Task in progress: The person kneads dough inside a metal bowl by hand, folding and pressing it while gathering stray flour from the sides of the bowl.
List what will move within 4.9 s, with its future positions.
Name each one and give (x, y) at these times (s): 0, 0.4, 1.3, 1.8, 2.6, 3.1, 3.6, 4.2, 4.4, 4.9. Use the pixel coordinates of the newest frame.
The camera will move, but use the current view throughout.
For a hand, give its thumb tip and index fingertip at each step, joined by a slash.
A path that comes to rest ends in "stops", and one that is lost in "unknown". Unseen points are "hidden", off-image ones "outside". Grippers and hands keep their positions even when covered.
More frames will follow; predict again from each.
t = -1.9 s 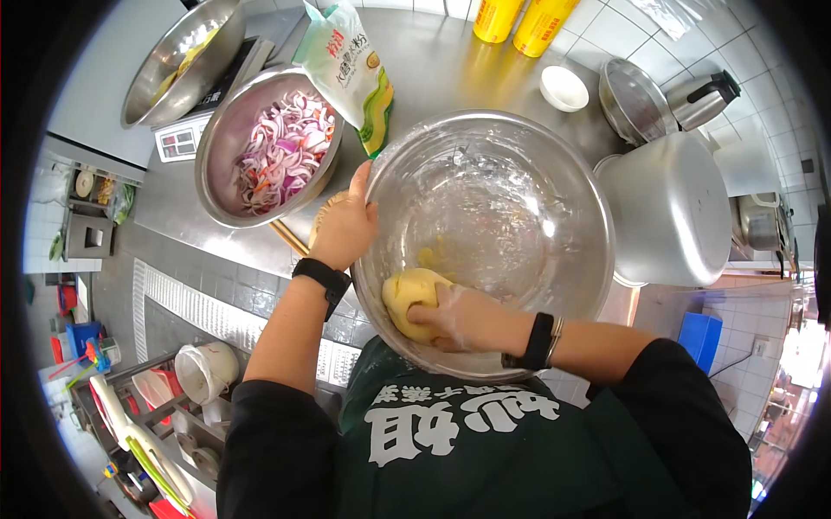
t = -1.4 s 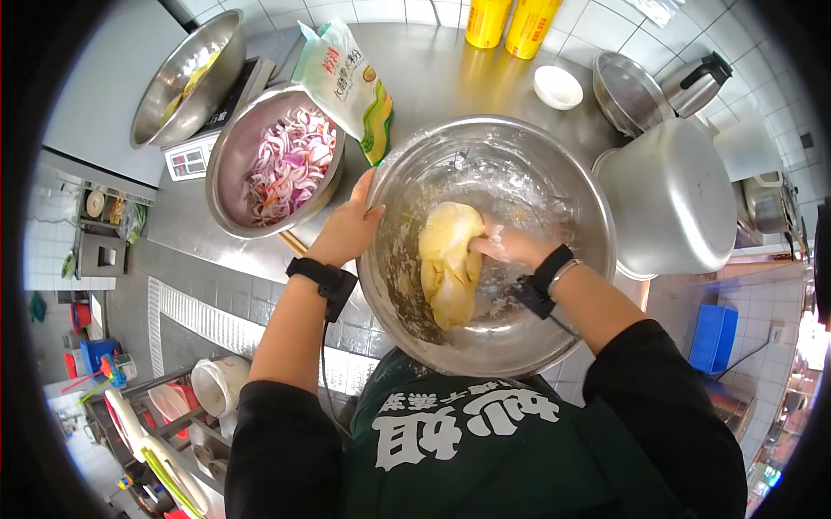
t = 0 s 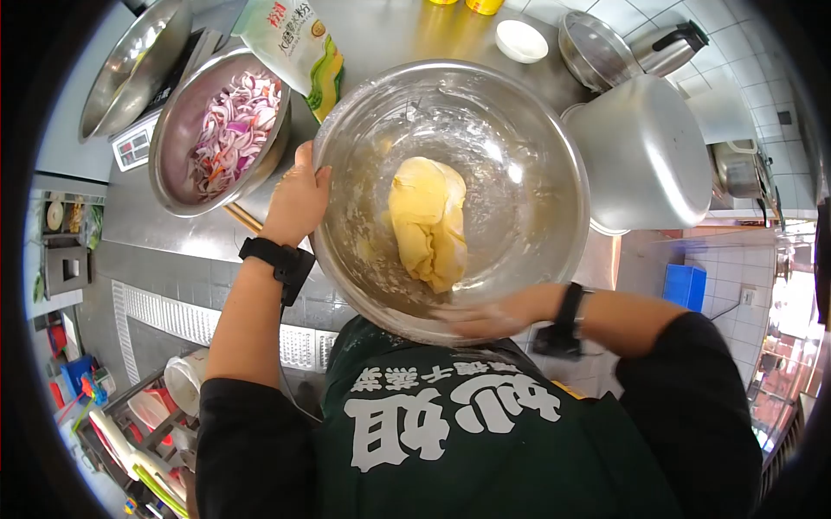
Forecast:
yellow dough: (428, 222) (428, 222) (428, 222) (428, 222) (437, 232) (436, 284) (440, 262) (392, 220) (411, 216) (417, 222)
left hand: (325, 170)/(312, 146) (332, 174)/(318, 148) (328, 174)/(314, 150) (330, 175)/(317, 149) (342, 167)/(329, 140) (342, 169)/(329, 146) (343, 171)/(327, 150) stops
right hand: (457, 326)/(444, 302) (390, 304)/(380, 307) (535, 283)/(536, 264) (518, 262)/(518, 256) (428, 191)/(441, 188) (439, 309)/(419, 272) (431, 249)/(416, 210) (415, 243)/(391, 210) (416, 248)/(399, 229) (452, 181)/(457, 178)

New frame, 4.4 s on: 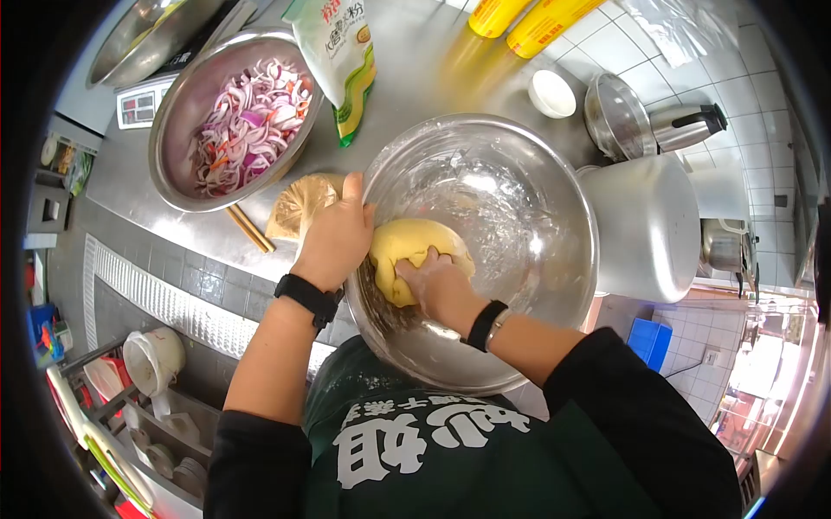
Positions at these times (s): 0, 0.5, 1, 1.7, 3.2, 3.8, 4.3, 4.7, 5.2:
yellow dough: (415, 253) (422, 263) (395, 254) (413, 294) (428, 289) (433, 296) (487, 222) (501, 218) (501, 218)
large steel mixing bowl: (471, 252) (478, 258) (479, 253) (480, 258) (478, 255) (485, 261) (478, 263) (483, 260) (486, 262)
left hand: (368, 208)/(355, 179) (370, 209)/(354, 181) (365, 210)/(351, 185) (364, 209)/(348, 180) (367, 215)/(350, 199) (367, 215)/(350, 189) (365, 222)/(345, 200) (369, 183)/(348, 165) (372, 183)/(358, 169)
right hand: (421, 292)/(407, 271) (473, 236)/(473, 229) (395, 270)/(418, 251) (400, 254)/(417, 251) (421, 287)/(422, 266) (457, 289)/(463, 255) (498, 216)/(519, 190) (438, 245)/(438, 244) (419, 271)/(415, 268)

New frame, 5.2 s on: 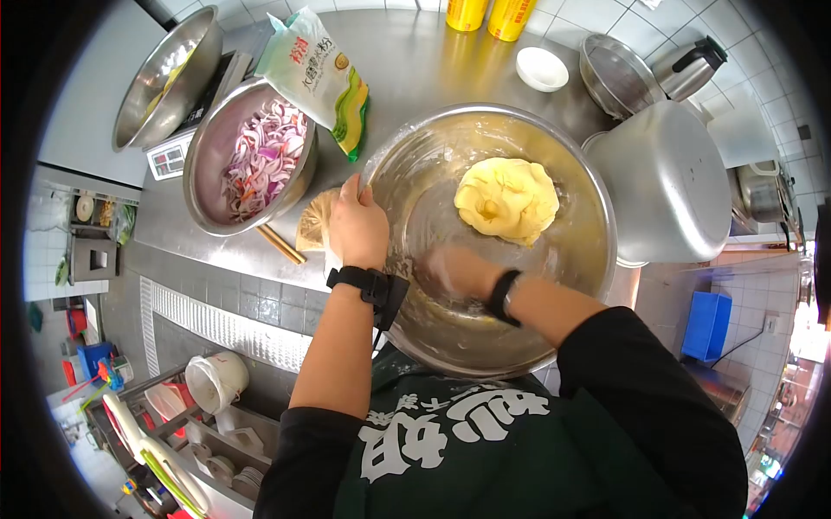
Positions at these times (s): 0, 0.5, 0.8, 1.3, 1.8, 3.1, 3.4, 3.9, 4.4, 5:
right hand: (435, 262)/(432, 260) (405, 265)/(400, 262) (411, 274)/(404, 269) (405, 268)/(398, 265) (434, 278)/(432, 278) (464, 280)/(464, 277) (451, 287)/(452, 282) (433, 221)/(434, 220) (429, 273)/(431, 271) (417, 288)/(414, 285)

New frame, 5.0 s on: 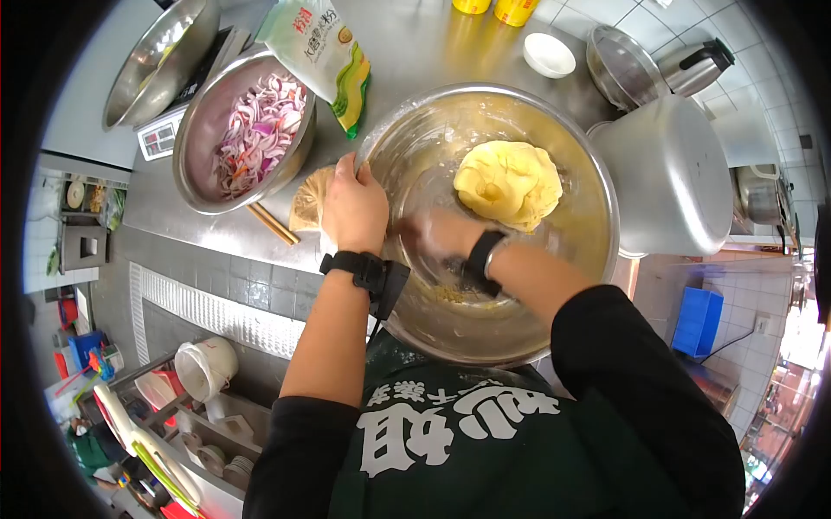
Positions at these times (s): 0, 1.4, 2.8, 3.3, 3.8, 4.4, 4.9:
right hand: (416, 271)/(413, 267) (396, 255)/(386, 238) (401, 187)/(398, 182) (415, 252)/(409, 243) (397, 230)/(389, 200) (481, 283)/(477, 281) (508, 272)/(509, 274)

